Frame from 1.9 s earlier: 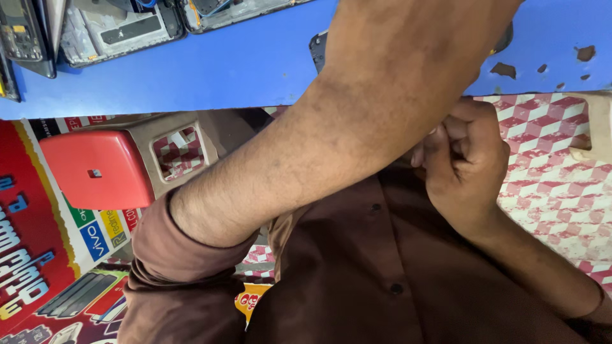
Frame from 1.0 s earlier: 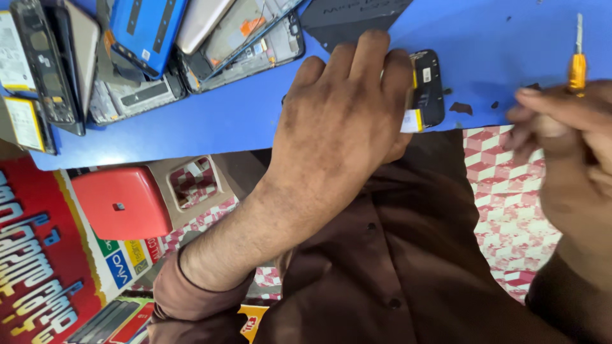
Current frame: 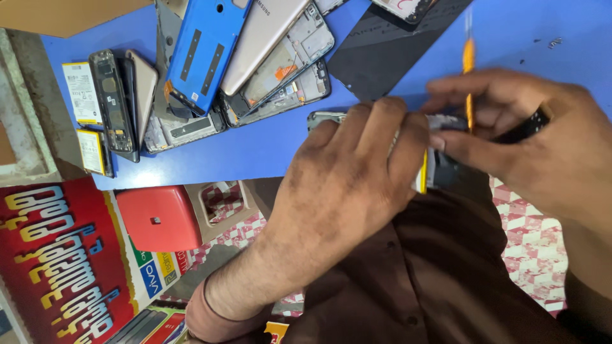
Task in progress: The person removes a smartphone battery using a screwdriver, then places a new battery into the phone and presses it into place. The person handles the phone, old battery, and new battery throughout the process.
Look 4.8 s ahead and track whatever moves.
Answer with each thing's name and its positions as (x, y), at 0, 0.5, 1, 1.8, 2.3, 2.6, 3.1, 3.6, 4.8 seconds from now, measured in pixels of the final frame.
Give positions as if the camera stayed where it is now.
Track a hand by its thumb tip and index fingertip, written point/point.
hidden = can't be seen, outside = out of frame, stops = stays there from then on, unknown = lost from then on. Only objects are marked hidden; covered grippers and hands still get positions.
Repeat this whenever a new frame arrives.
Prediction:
opened black smartphone: (387, 148) (377, 123) (392, 126) (381, 134) (358, 125) (344, 116) (341, 114) (334, 106) (335, 107)
white phone battery with yellow ends: (392, 161) (377, 138) (390, 144) (369, 156) (346, 135) (334, 126) (331, 122) (326, 117) (327, 117)
orange precision screwdriver: (469, 72) (477, 96) (549, 166) (465, 156) (440, 143) (433, 140) (454, 95) (429, 89) (428, 91)
small black phone speaker cover: (521, 128) (529, 177) (499, 239) hidden hidden hidden hidden hidden hidden
left hand: (396, 159)/(404, 120) (408, 182)/(423, 133) (411, 216)/(324, 113) (381, 201)/(319, 103) (351, 172)/(316, 81) (344, 162)/(302, 80) (342, 156)/(303, 81) (340, 159)/(298, 76) (338, 159)/(297, 89)
right hand: (443, 142)/(437, 99) (442, 165)/(439, 122) (437, 183)/(467, 172) (427, 212)/(429, 167) (400, 186)/(399, 155) (399, 189)/(395, 152) (419, 117)/(414, 96) (404, 104)/(399, 91) (402, 100)/(394, 88)

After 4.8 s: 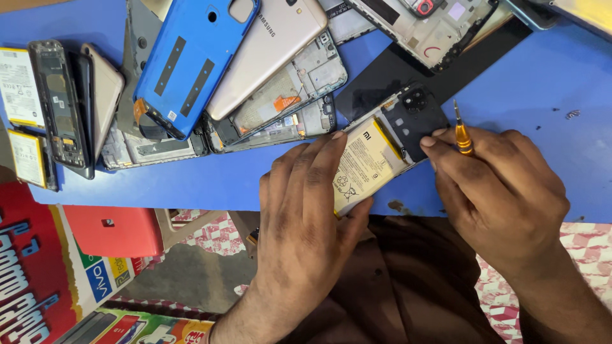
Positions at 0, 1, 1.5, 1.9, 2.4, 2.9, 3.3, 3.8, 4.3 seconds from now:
opened black smartphone: (371, 155) (370, 157) (371, 155) (368, 154) (366, 158) (368, 156) (366, 156) (359, 157) (346, 163)
white phone battery with yellow ends: (361, 164) (361, 163) (360, 163) (359, 162) (357, 164) (357, 164) (356, 163) (351, 163) (341, 166)
orange precision screwdriver: (466, 149) (465, 152) (464, 152) (464, 148) (466, 150) (469, 150) (479, 148) (557, 194) (510, 149)
left hand: (364, 204)/(338, 137) (363, 202)/(333, 138) (361, 203)/(335, 140) (369, 197)/(334, 143) (358, 199)/(332, 138) (360, 198)/(331, 141) (360, 196)/(328, 144) (354, 201)/(325, 143) (348, 205)/(318, 146)
right hand: (434, 150)/(433, 142) (434, 154)/(432, 152) (432, 153)/(433, 151) (432, 152)/(431, 147) (436, 150)/(431, 148) (437, 150)/(436, 150) (441, 149)/(442, 139) (576, 212)/(529, 175) (511, 143)/(510, 127)

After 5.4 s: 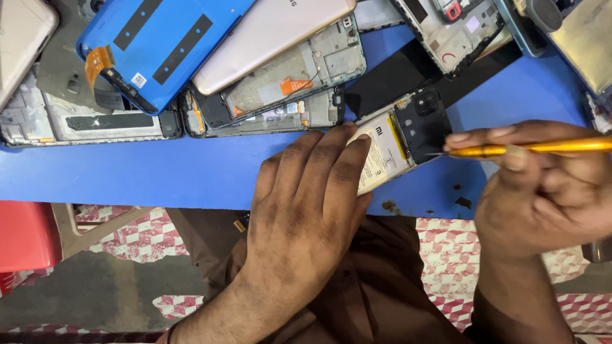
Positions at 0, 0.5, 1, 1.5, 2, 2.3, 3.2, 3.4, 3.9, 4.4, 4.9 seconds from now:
opened black smartphone: (375, 155) (370, 156) (367, 156) (370, 159) (374, 163) (377, 172) (387, 151) (386, 145) (371, 153) (376, 158) (377, 154)
white phone battery with yellow ends: (369, 158) (364, 159) (360, 160) (362, 163) (366, 170) (370, 175) (384, 158) (386, 153) (378, 157) (384, 161) (386, 157)
orange precision screwdriver: (526, 149) (487, 167) (479, 178) (490, 175) (506, 165) (495, 145) (506, 132) (500, 139) (490, 183) (495, 216) (495, 213)
left hand: (364, 199)/(359, 137) (361, 195)/(352, 138) (359, 192)/(345, 139) (362, 190)/(347, 139) (365, 205)/(353, 146) (369, 211)/(360, 151) (379, 194)/(384, 154) (364, 194)/(374, 161) (368, 168)/(368, 177) (370, 172)/(373, 179) (377, 172)/(377, 152)
right hand: (528, 149)/(541, 139) (475, 153)/(486, 148) (470, 173)/(467, 161) (484, 166)/(486, 164) (505, 149)/(566, 145) (505, 134)/(558, 141) (520, 132)/(508, 143) (509, 105)/(506, 112) (490, 168)/(505, 172) (508, 196)/(503, 201) (501, 186)/(495, 193)

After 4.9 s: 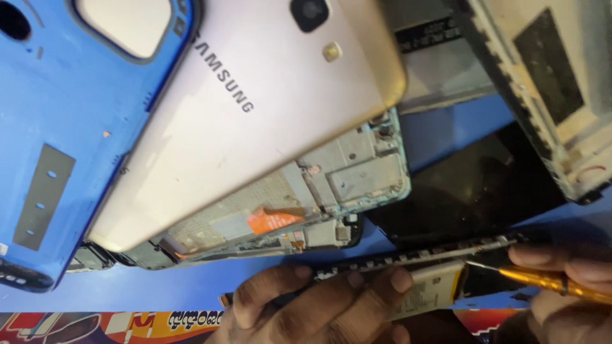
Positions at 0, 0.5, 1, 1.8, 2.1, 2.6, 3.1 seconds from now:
opened black smartphone: (402, 284) hidden hidden (422, 332) outside (426, 325) outside
white phone battery with yellow ends: (416, 293) hidden hidden outside outside outside outside
orange precision screwdriver: (564, 285) (553, 313) (567, 281) outside outside outside outside
right hand: (580, 251)/(567, 253) (580, 249)/(566, 253) (577, 239)/(556, 243) outside outside outside outside

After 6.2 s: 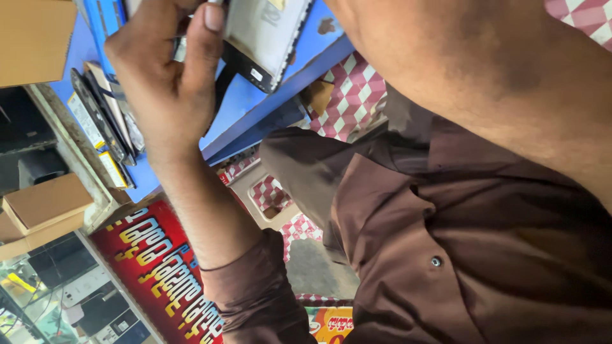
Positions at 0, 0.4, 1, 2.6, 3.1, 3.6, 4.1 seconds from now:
opened black smartphone: (282, 19) (257, 11) stops
white phone battery with yellow ends: (212, 10) (217, 6) (216, 2) (182, 17) (110, 131) (178, 163) (218, 162)
orange precision screwdriver: hidden outside outside hidden outside (242, 50) (209, 131)
left hand: (208, 15)/(209, 8) (209, 25)/(202, 5) (211, 21)/outside (146, 26)/(161, 26) (91, 176)/(135, 136) (188, 203)/(186, 172) (228, 196)/(228, 167)

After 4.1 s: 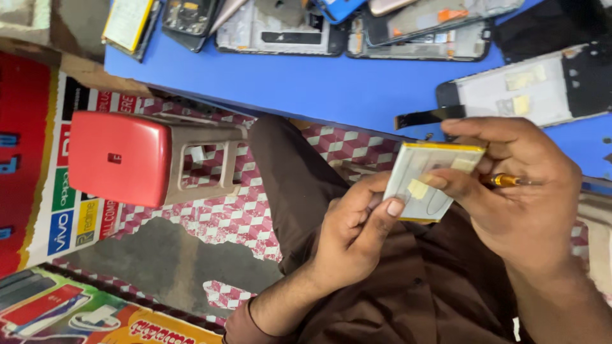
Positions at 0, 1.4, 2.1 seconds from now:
white phone battery with yellow ends: (430, 182) (465, 203) (515, 210)
orange precision screwdriver: (499, 180) (565, 215) outside
left hand: (393, 203)/(403, 180) (429, 213)/(445, 197) (421, 190)/(482, 200)
right hand: (432, 171)/(450, 127) (504, 178)/(499, 169) (604, 207)/(605, 185)

